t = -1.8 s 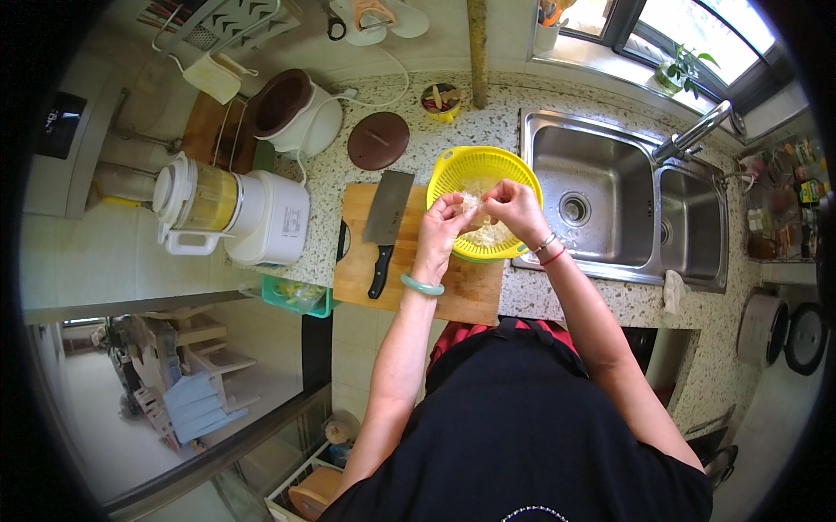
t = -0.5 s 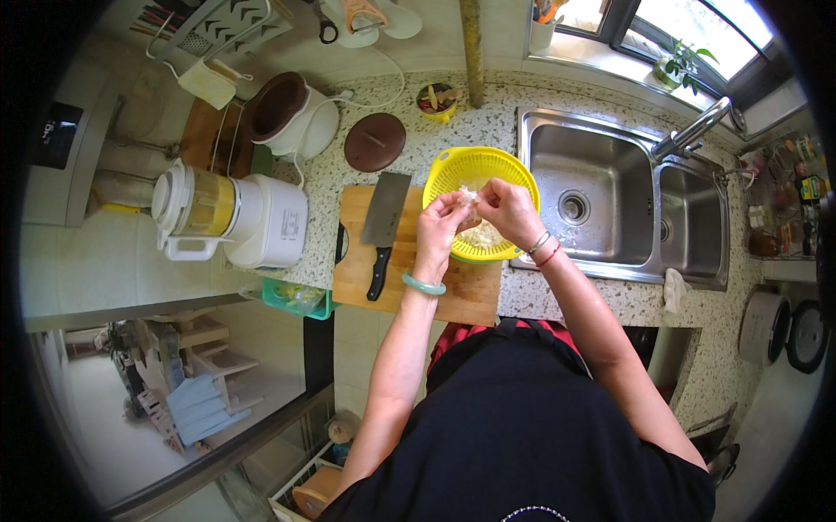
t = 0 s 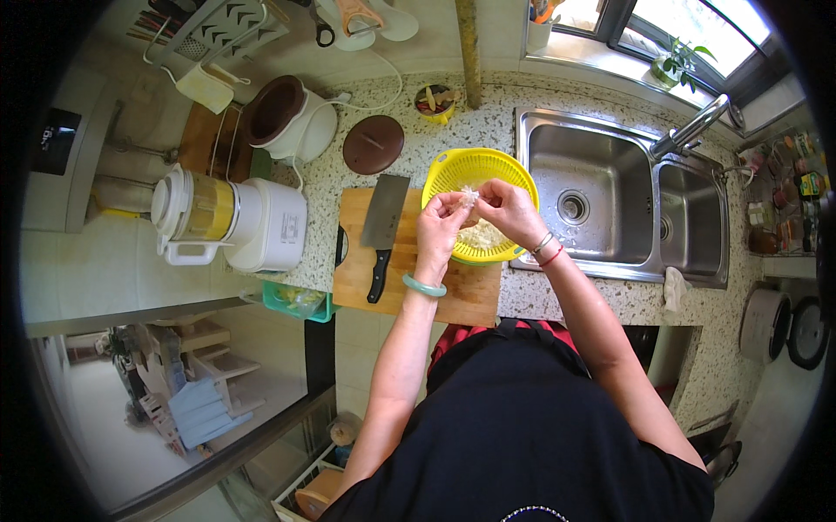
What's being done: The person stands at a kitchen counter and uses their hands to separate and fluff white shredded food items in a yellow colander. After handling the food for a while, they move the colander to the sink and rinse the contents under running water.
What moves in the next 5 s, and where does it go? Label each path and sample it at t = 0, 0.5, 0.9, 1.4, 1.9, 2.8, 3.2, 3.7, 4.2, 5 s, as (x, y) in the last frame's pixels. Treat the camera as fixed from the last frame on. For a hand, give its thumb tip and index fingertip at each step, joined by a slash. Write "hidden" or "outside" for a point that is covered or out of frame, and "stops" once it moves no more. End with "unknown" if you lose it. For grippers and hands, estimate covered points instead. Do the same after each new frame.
white frilly food clump: (468, 197) (467, 200) (466, 204) (467, 200) (463, 207) (452, 211) (454, 211) (462, 209) (466, 209) (465, 203)
right hand: (477, 202)/(481, 198) (479, 200)/(481, 201) (491, 189)/(485, 188) (477, 198)/(484, 199) (486, 191)/(487, 195) (473, 204)/(475, 200) (476, 194)/(480, 190) (480, 204)/(484, 200) (483, 205)/(484, 202) (492, 182)/(480, 184)

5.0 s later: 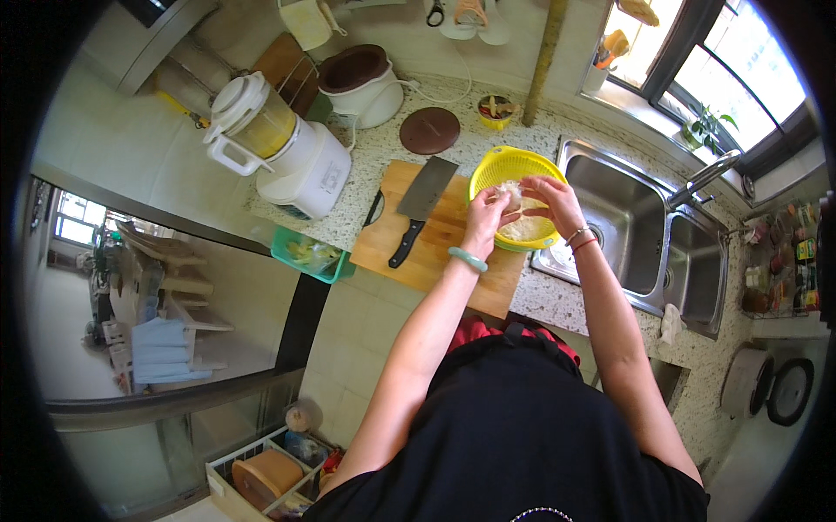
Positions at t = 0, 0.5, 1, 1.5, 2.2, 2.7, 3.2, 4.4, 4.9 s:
white frilly food clump: (509, 193) (523, 177) (505, 190) (520, 191) (508, 197) (509, 196) (506, 198) (509, 192) (508, 201)
left hand: (507, 193)/(506, 189) (524, 179)/(521, 173) (506, 188)/(509, 184) (520, 194)/(523, 188) (509, 206)/(516, 206) (510, 203)/(516, 201) stops
right hand: (538, 180)/(526, 180) (546, 170)/(545, 158) (548, 167)/(541, 156) (546, 191)/(544, 186) (518, 210)/(523, 207) (521, 204)/(526, 206) (521, 204)/(521, 203) (518, 199)/(523, 202) (526, 198)/(523, 197)

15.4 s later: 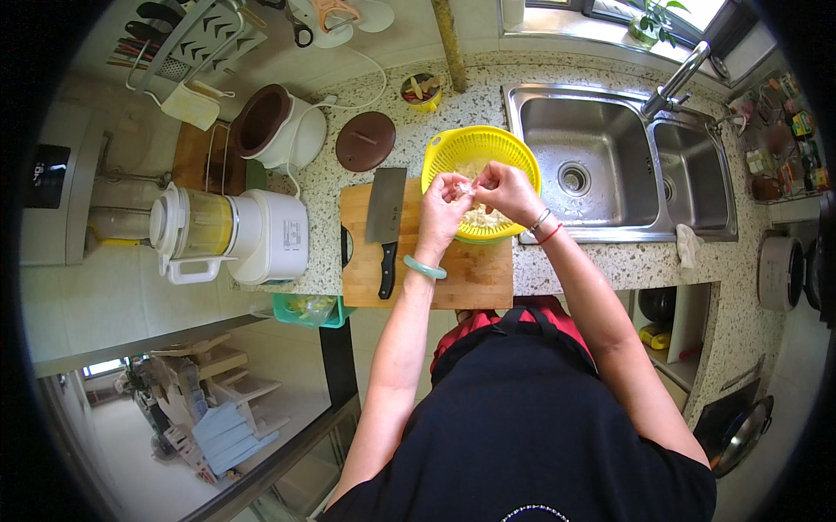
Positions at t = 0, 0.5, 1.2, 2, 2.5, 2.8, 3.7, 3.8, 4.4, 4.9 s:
left hand: (472, 192)/(466, 180) (462, 191)/(461, 179) (469, 183)/(469, 176) (465, 184)/(468, 178) (471, 184)/(471, 183) (468, 186)/(469, 183) (468, 186)/(469, 177) (466, 183)/(467, 174) (474, 185)/(470, 174) (480, 190)/(484, 188)
right hand: (473, 190)/(481, 188) (486, 173)/(486, 175) (475, 182)/(480, 177) (482, 179)/(483, 180) (476, 183)/(480, 184) (477, 182)/(482, 184) (475, 183)/(482, 181) (476, 180)/(481, 180) (475, 176)/(480, 178) (489, 181)/(492, 181)

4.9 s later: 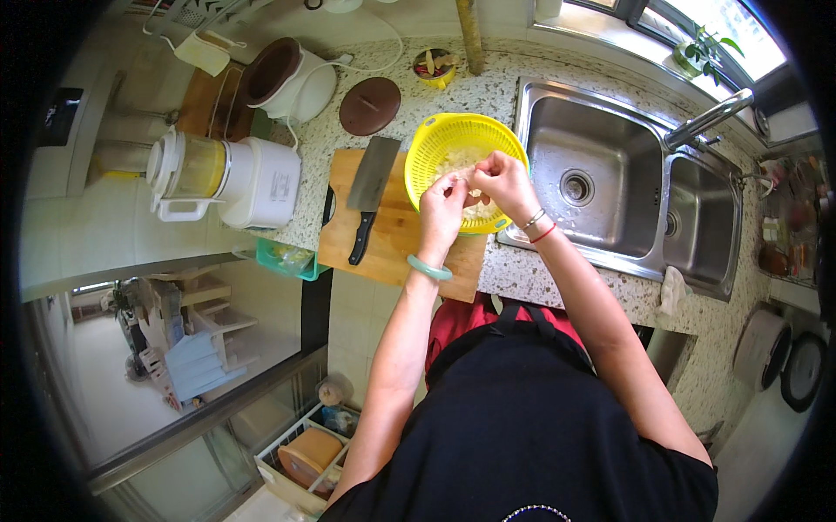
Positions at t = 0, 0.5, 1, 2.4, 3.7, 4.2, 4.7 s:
white frilly food clump: (460, 177) (444, 180) (446, 181) (463, 167) (457, 175) (449, 187) (402, 184)
left hand: (464, 180)/(470, 178) (445, 183)/(455, 177) (451, 183)/(458, 180) (463, 175)/(459, 167) (458, 177)/(460, 164) (461, 188)/(437, 146) (395, 188)/(399, 168)
right hand: (475, 173)/(480, 173) (471, 167)/(471, 161) (460, 176)/(469, 173) (469, 170)/(471, 171) (466, 176)/(472, 176) (485, 156)/(481, 151) (424, 156)/(407, 151)

